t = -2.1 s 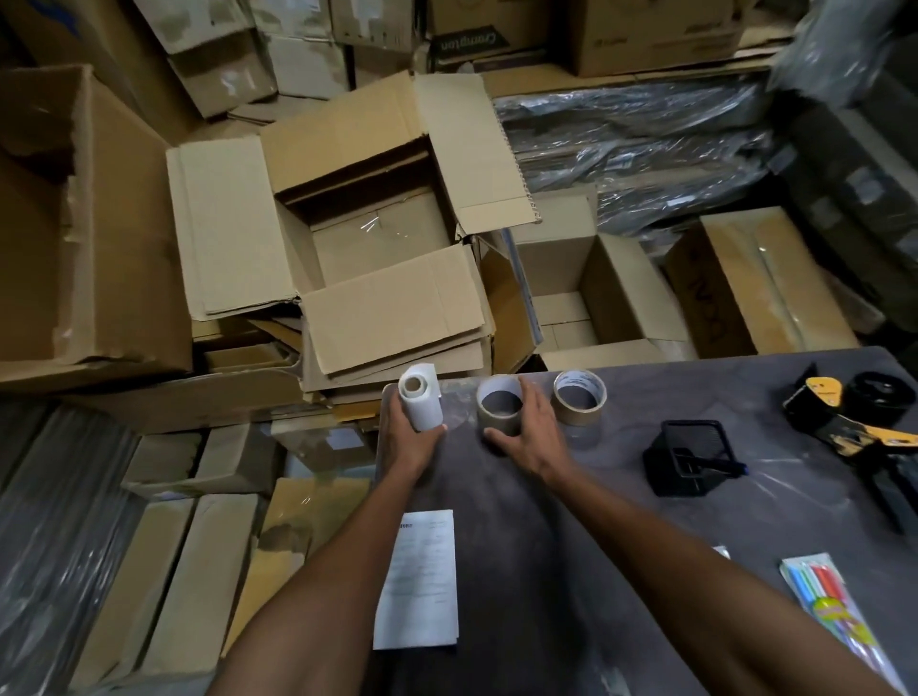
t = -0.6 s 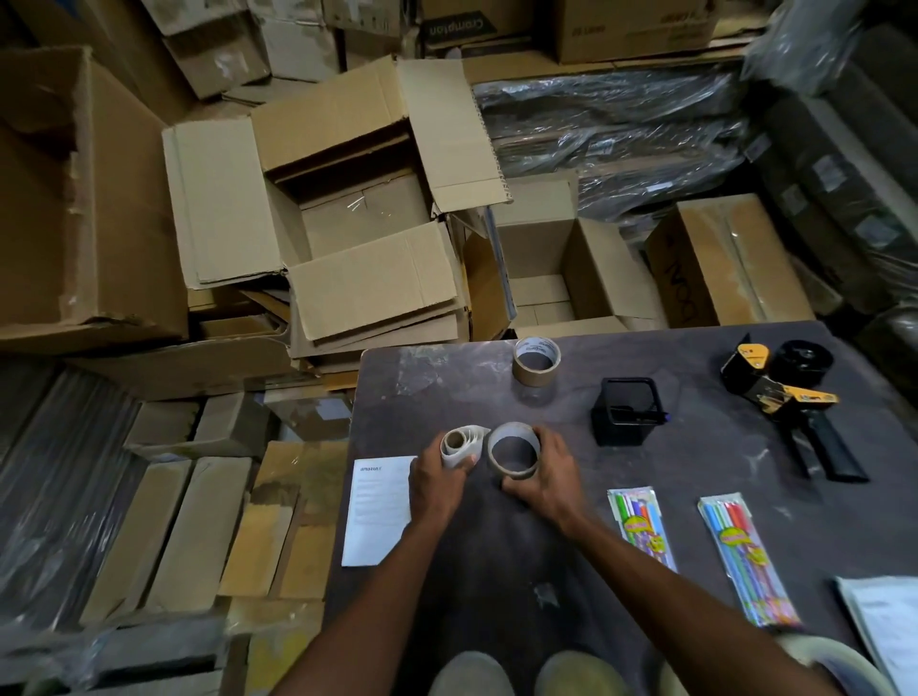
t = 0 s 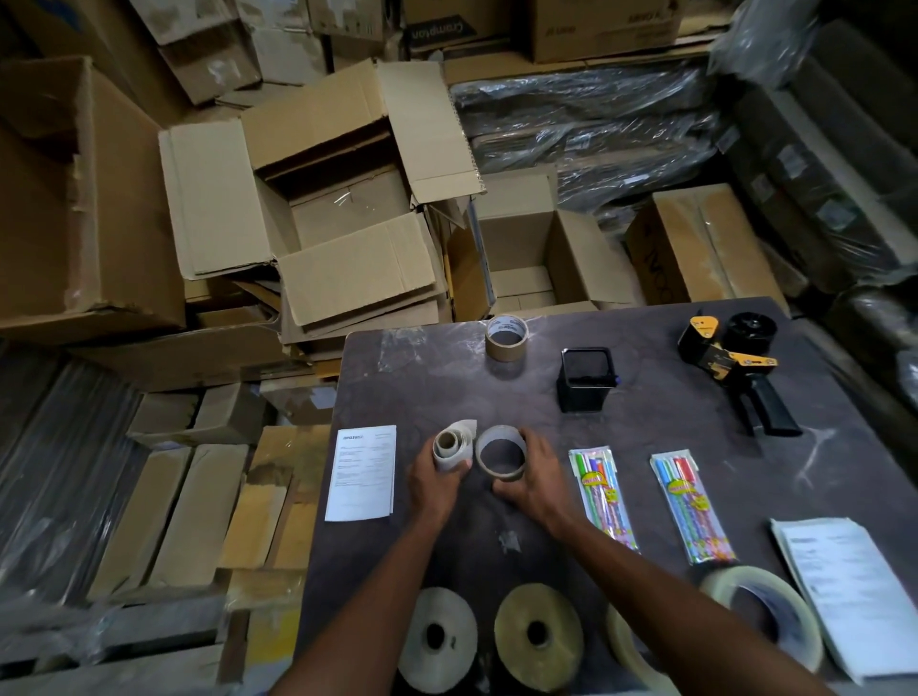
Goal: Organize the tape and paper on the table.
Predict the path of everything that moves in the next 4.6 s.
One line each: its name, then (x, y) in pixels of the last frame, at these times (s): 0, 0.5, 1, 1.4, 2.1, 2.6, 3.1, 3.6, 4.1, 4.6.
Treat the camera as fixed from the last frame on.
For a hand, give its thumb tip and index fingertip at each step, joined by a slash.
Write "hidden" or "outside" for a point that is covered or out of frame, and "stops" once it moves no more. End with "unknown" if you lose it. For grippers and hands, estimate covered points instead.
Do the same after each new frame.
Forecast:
small white label roll: (453, 446) (465, 471) stops
brown tape roll: (502, 453) (502, 458) (515, 486) stops
brown tape roll: (506, 337) (506, 337) (506, 337) (506, 337) (506, 349) (500, 410) (514, 443) stops
left hand: (470, 467)/(448, 443) (464, 503)/(429, 454) (432, 468)/(412, 436) (411, 444)/(419, 435) (419, 436)/(432, 430) (434, 452)/(451, 453) (449, 484)/(463, 486) (424, 483)/(445, 484) (413, 521)/(435, 523) (447, 587)/(456, 575)
right hand: (495, 488)/(515, 439) (502, 503)/(537, 436) (536, 460)/(540, 416) (521, 380)/(516, 358) (512, 371)/(509, 364) (518, 439)/(509, 434) (534, 480)/(532, 479) (533, 482)/(519, 469) (543, 483)/(526, 466) (520, 575)/(518, 566)

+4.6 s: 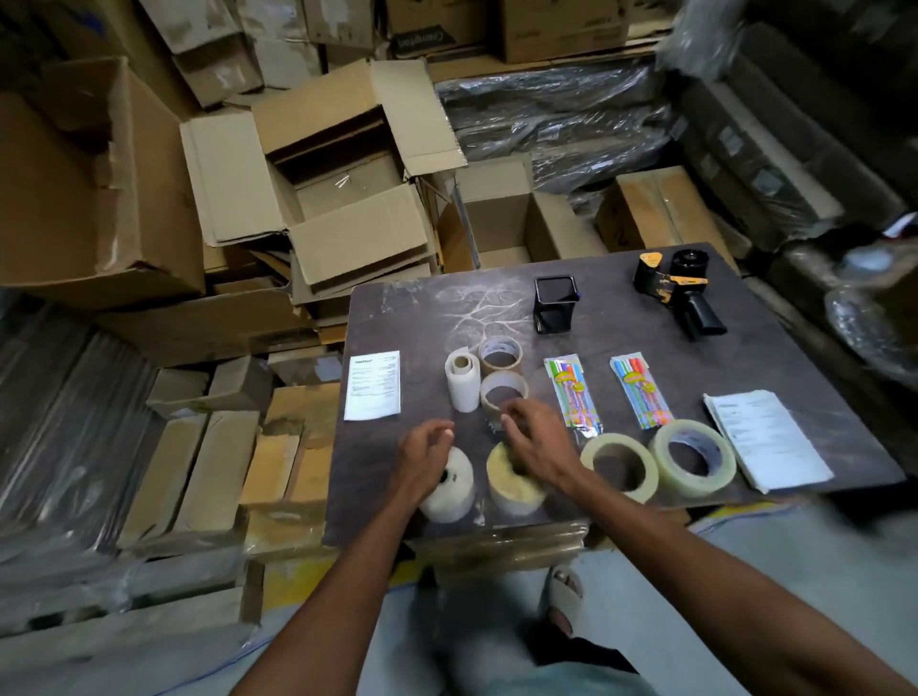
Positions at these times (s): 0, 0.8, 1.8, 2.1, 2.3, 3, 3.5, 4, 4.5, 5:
large white label roll: (449, 485) (445, 476) (413, 478) (391, 459) (374, 427) (358, 318) (369, 293) (381, 286) stops
yellow label roll: (511, 481) (521, 467) (514, 465) (492, 440) (466, 401) (441, 280) (433, 282) stops
left hand: (448, 433)/(455, 428) (461, 524)/(403, 459) (441, 509)/(386, 467) (417, 485)/(359, 448) (399, 446)/(344, 414) (383, 324)/(338, 307) (388, 296)/(353, 278) (396, 290)/(369, 271) (394, 288)/(367, 270) (393, 299)/(357, 274)
right hand: (503, 418)/(502, 415) (490, 504)/(551, 443) (489, 503)/(530, 449) (463, 477)/(502, 420) (439, 439)/(475, 375) (425, 299)/(446, 248) (413, 290)/(438, 257) (411, 287)/(433, 257) (411, 288)/(434, 258) (414, 292)/(438, 262)

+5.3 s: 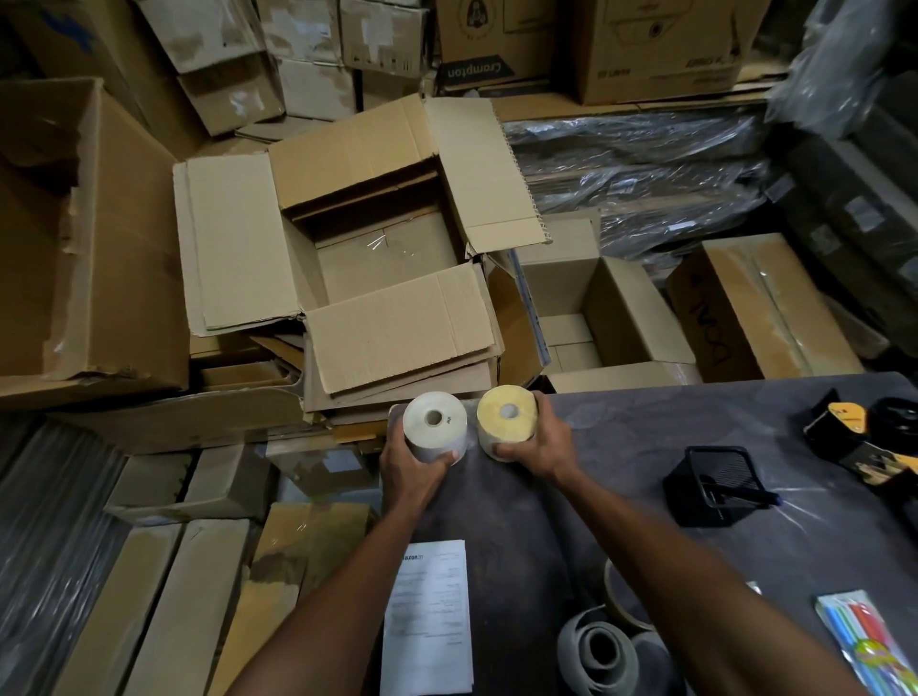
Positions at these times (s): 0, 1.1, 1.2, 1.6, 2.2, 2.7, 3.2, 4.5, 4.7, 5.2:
left hand: (457, 456)/(402, 410) (454, 458)/(399, 413) (453, 466)/(400, 419) (440, 487)/(413, 452) (493, 570)/(500, 556) outside outside outside outside outside
right hand: (490, 448)/(523, 396) (488, 446)/(526, 394) (489, 449)/(531, 394) (516, 476)/(554, 421) (590, 535)/(593, 505) outside outside outside outside outside

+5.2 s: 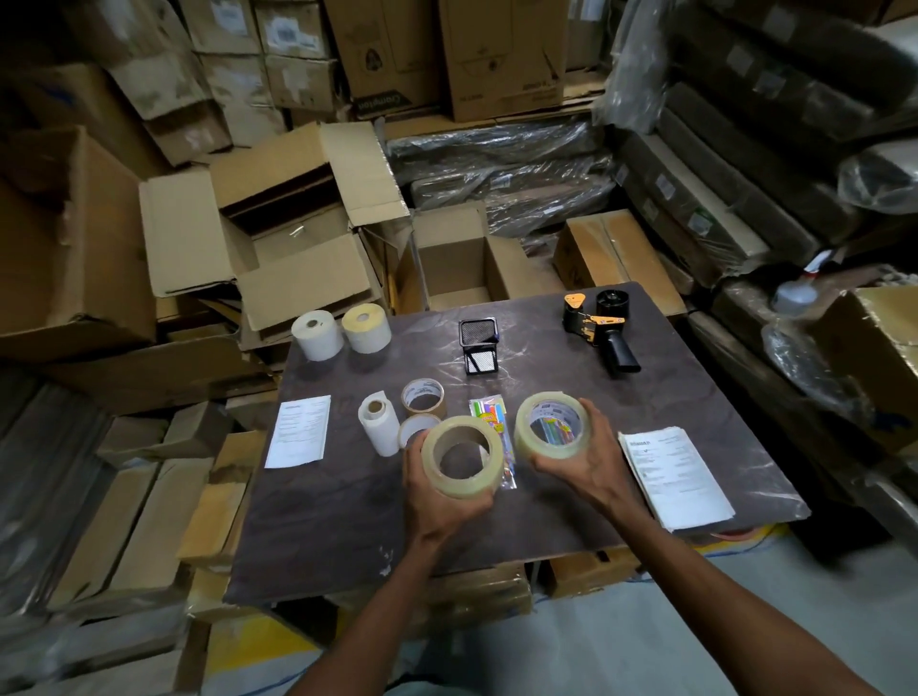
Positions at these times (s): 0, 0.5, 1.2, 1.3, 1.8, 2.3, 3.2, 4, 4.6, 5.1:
clear tape roll: (462, 456) (407, 352) (404, 306) (410, 304) (425, 313) (427, 323) stops
clear tape roll with printed core: (552, 426) (502, 326) (483, 276) (483, 272) (486, 283) (486, 299) (483, 309) stops
left hand: (491, 476)/(446, 429) (437, 375)/(379, 329) (425, 311)/(381, 287) (430, 308)/(387, 286) (445, 315)/(410, 298) (447, 325)/(417, 310) (444, 322)/(412, 305) (443, 312)/(410, 305) (439, 325)/(400, 303) (430, 326)/(397, 312)
right hand: (529, 458)/(568, 402) (479, 354)/(513, 304) (458, 290)/(490, 258) (460, 285)/(491, 254) (472, 295)/(492, 267) (471, 308)/(489, 285) (468, 317)/(493, 288) (467, 317)/(486, 285) (479, 323)/(489, 286) (511, 321)/(521, 299)

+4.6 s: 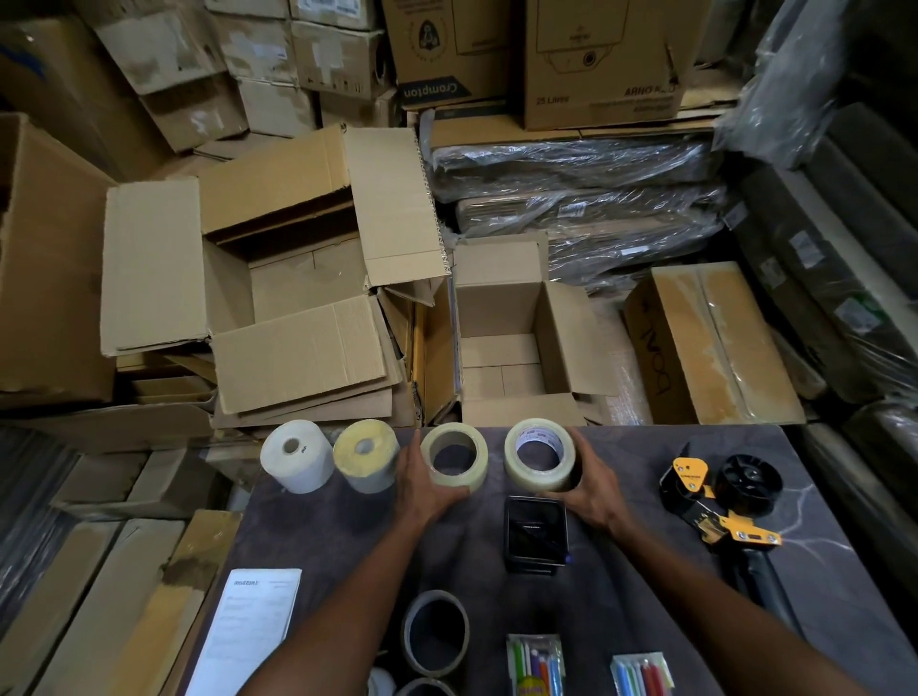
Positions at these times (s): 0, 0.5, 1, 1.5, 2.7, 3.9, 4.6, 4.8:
plastic pen packet: (535, 666) (535, 666) (535, 666) (535, 666) (526, 641) (544, 637) (526, 623) (525, 615)
left hand: (474, 492)/(419, 434) (459, 512)/(412, 464) (483, 587)/(477, 559) outside outside outside outside outside
right hand: (536, 499)/(557, 434) (587, 507)/(605, 463) (625, 619)/(624, 585) outside outside outside outside outside

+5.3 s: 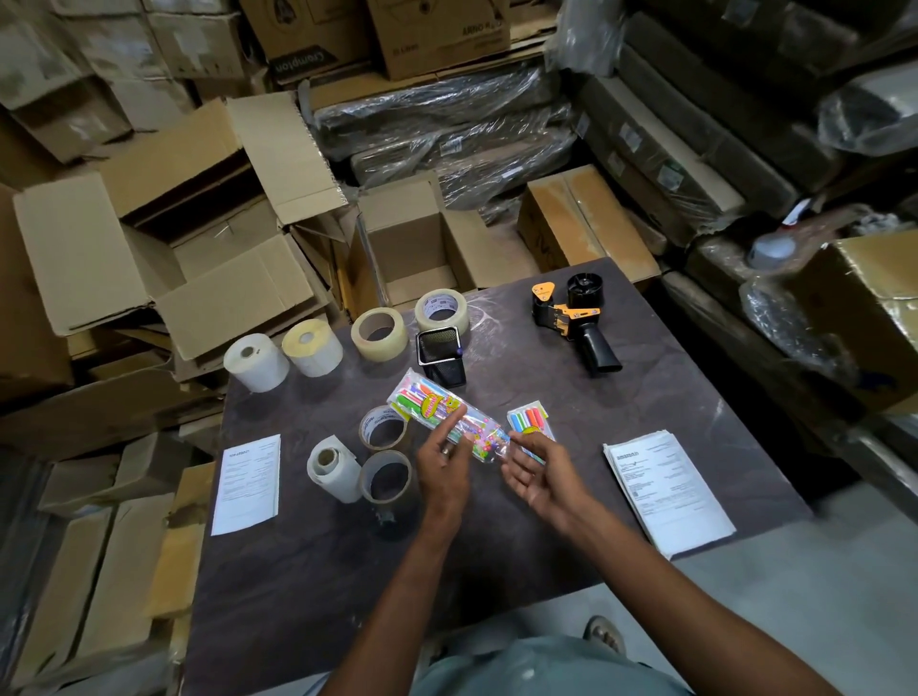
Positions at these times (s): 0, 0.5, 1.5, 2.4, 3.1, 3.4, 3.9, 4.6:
plastic pen packet: (446, 415) (442, 421) (425, 443) (425, 407) (442, 385) (437, 396) (438, 394) (421, 408)
bunch of colored pens: hidden hidden hidden hidden hidden (481, 435) (486, 437) (530, 446)
left hand: (467, 440)/(461, 411) (466, 444)/(453, 416) (451, 457)/(433, 434) (454, 431)/(440, 407) (451, 412)/(458, 384) (438, 410)/(444, 382) (443, 407)/(443, 386) (428, 430)/(427, 398)
right hand: (519, 442)/(509, 438) (497, 447)/(504, 438) (491, 445)/(508, 423) (493, 434)/(491, 431) (493, 428)/(479, 420) (494, 433)/(480, 428) (500, 444)/(491, 434) (548, 461)/(543, 453)

